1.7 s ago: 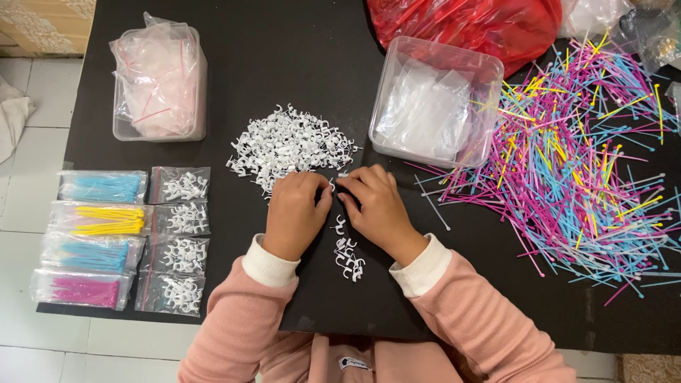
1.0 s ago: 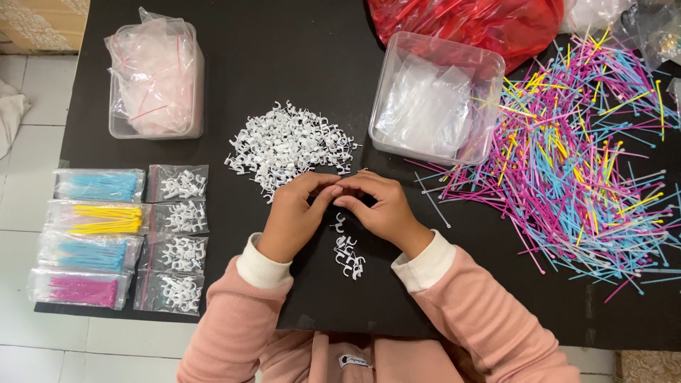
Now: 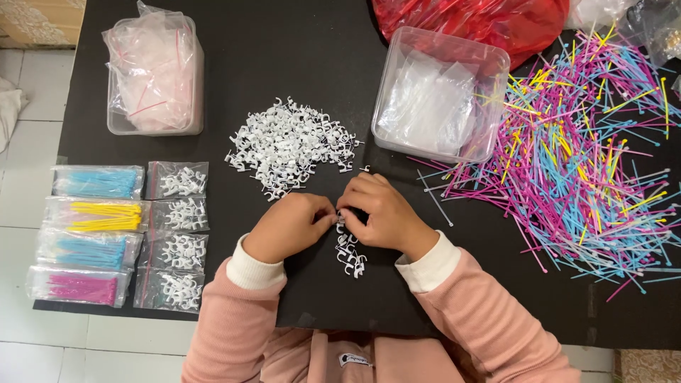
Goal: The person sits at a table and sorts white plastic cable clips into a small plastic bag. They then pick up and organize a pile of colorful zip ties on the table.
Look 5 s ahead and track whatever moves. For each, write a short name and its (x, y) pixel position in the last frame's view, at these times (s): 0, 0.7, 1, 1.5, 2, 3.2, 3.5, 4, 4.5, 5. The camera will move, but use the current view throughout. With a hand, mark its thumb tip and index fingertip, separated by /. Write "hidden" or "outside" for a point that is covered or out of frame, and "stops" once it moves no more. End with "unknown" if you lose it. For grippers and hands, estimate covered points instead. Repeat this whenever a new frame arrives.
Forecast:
white cable clip: hidden hidden (343, 179) (338, 211) (341, 215) (341, 215) (341, 215) hidden hidden hidden
white cable clip: hidden hidden hidden hidden hidden hidden (343, 192) (342, 212) hidden hidden
left hand: (329, 218)/(331, 216) (330, 195)/(332, 192) (344, 193)/(341, 179) (331, 211)/(333, 205) (324, 195)/(321, 194) (337, 188)/(340, 187) (337, 195)/(339, 186) (335, 207)/(338, 208) (343, 235)/(345, 241) (333, 214)/(334, 215)
right hand: (339, 211)/(342, 210) (347, 181)/(348, 178) (347, 179)/(345, 174) (337, 200)/(342, 199) (363, 168)/(360, 176) (344, 182)/(338, 170) (344, 188)/(341, 185) (359, 215)/(343, 212) (361, 243)/(357, 247) (360, 235)/(357, 240)

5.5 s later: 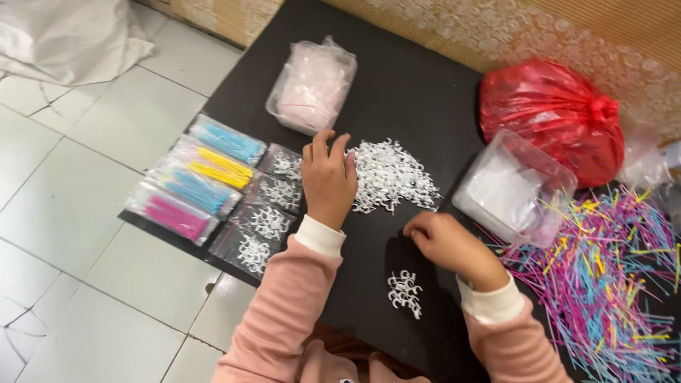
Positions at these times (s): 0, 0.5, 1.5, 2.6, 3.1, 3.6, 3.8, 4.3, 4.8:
small clear zip bag: hidden hidden hidden (470, 242) (480, 267) (485, 266) (482, 262) (462, 288) (446, 306)
left hand: (350, 154)/(346, 138) (348, 149)/(333, 128) (354, 149)/(335, 124) (479, 251)/(457, 243) (471, 269)/(457, 263) (468, 256)/(458, 258) (458, 258)/(454, 251) (455, 306)/(473, 259) (445, 310)/(460, 295)
right hand: (413, 235)/(407, 232) (368, 159)/(360, 158) (361, 121)/(364, 109) (468, 265)/(479, 250) (490, 276)/(494, 278) (495, 286)/(498, 277) (499, 285)/(501, 281) (469, 326)/(472, 306) (468, 367)/(454, 317)

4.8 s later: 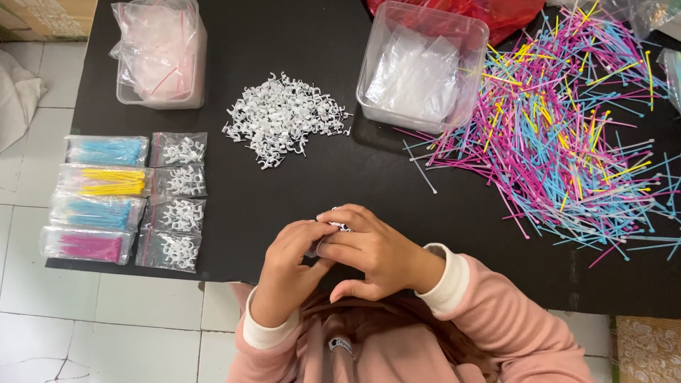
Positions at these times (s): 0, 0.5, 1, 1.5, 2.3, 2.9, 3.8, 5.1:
small clear zip bag: (316, 247) (302, 240) (289, 233) (300, 231) (329, 243) (289, 238) (328, 249) (302, 237)
white cable clip: hidden hidden (350, 220) (346, 212) (331, 240) (294, 239) hidden hidden
white cable clip: hidden hidden hidden hidden hidden (345, 214) (369, 239) hidden
left hand: (332, 248)/(333, 230) (327, 247)/(329, 232) (309, 243)/(279, 216) (317, 242)/(288, 214) (344, 262)/(318, 225) (304, 251)/(280, 219) (343, 269)/(320, 229) (314, 248)/(292, 219)
right hand: (330, 300)/(324, 255) (330, 304)/(324, 258) (360, 218)/(358, 213) (352, 209)/(347, 210) (356, 222)/(350, 222) (349, 215)/(347, 213) (362, 244)/(371, 234) (343, 219)/(344, 217)

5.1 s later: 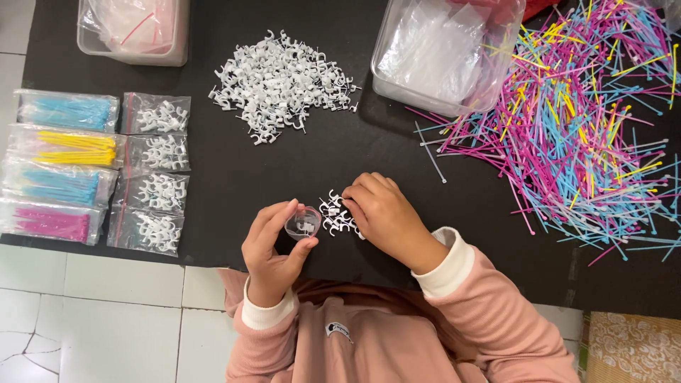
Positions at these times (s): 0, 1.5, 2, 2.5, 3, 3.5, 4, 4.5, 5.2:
small clear zip bag: (303, 222) (290, 227) (339, 249) (334, 249) (279, 239) (371, 271) (350, 268) (289, 247) (361, 282)
white cable clip: hidden (327, 203) (375, 242) hidden hidden hidden hidden hidden hidden
white cable clip: hidden hidden hidden (358, 236) (361, 230) (407, 282) hidden hidden hidden
white cable clip: hidden hidden hidden hidden (352, 227) (352, 227) (352, 227) (355, 224) (407, 278)
left hand: (316, 236)/(292, 202) (303, 242)/(278, 205) (354, 271)/(332, 226) (347, 273)/(328, 229) (295, 254)/(269, 215) (382, 291)/(368, 247) (363, 290)/(346, 245) (303, 263)/(278, 225) (372, 303)/(356, 256)
right hand: (345, 202)/(346, 200) (336, 198)/(333, 197) (371, 248)/(380, 239) (387, 227)/(380, 221) (365, 234)/(366, 235) (414, 285)/(407, 283) (387, 265)/(390, 261) (368, 220)/(366, 221) (399, 273)/(405, 269)

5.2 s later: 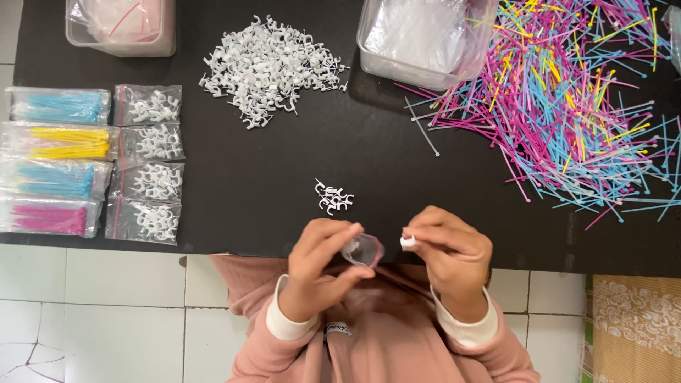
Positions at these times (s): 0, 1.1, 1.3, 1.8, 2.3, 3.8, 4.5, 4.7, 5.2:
small clear zip bag: (363, 251) (285, 226) (302, 230) (387, 259) (295, 229) (345, 247) (305, 234) (291, 231) (317, 236)
white cable clip: (347, 199) (350, 200) (355, 205) (412, 262) hidden hidden hidden hidden hidden
white cable clip: hidden hidden hidden (344, 206) (344, 206) (399, 246) hidden hidden hidden
white cable clip: hidden hidden hidden (344, 194) (344, 194) (344, 194) (344, 194) (340, 196) (376, 231)
left hand: (376, 271)/(357, 226) (300, 239)/(275, 207) (317, 244)/(293, 210) (398, 279)/(386, 234) (310, 246)/(285, 209) (360, 268)/(339, 225) (319, 252)/(297, 216) (305, 244)/(282, 211) (330, 252)/(309, 217)
right hand: (400, 241)/(405, 235) (353, 200)/(352, 194) (357, 208)/(354, 202) (407, 265)/(406, 253) (356, 212)/(352, 207) (401, 232)/(397, 242) (358, 200)/(350, 193) (350, 198)/(340, 189) (374, 231)/(376, 227)

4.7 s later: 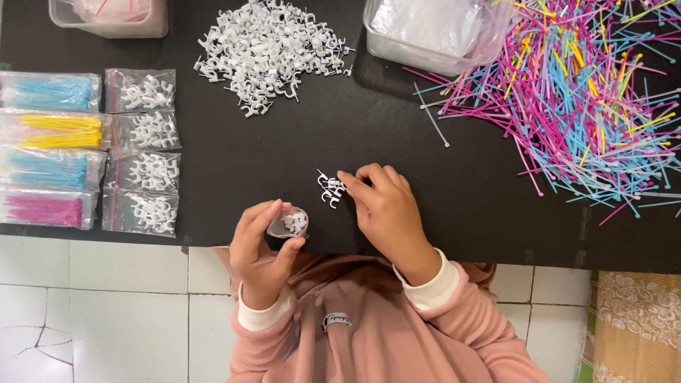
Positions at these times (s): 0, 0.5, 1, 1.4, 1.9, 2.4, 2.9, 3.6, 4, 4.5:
small clear zip bag: (288, 222) (316, 227) (373, 251) (298, 223) (297, 222) (305, 224) (366, 247) (275, 219) (311, 226) (356, 242)
white cable clip: (340, 185) (377, 223) (377, 248) hidden hidden hidden hidden hidden hidden hidden
white cable clip: hidden (339, 194) (339, 194) (339, 194) (339, 196) (341, 198) (400, 254) hidden hidden hidden
white cable clip: hidden (333, 202) (333, 202) (333, 202) (333, 202) (333, 202) (333, 202) (333, 202) (364, 208) (356, 239)
left hand: (302, 236)/(278, 201) (329, 245)/(307, 208) (385, 268)/(372, 228) (313, 240)/(290, 203) (310, 234)/(287, 201) (317, 236)/(295, 204) (377, 268)/(361, 224) (290, 231)/(265, 199) (323, 243)/(301, 206) (365, 256)/(348, 218)
right hand: (351, 187)/(341, 177) (376, 223)/(377, 218) (386, 252)/(381, 241) (355, 199)/(351, 193) (350, 197)/(350, 197) (345, 198)/(346, 197) (414, 248)/(392, 244) (328, 208)/(338, 197) (369, 208)/(361, 202) (378, 247)/(364, 227)

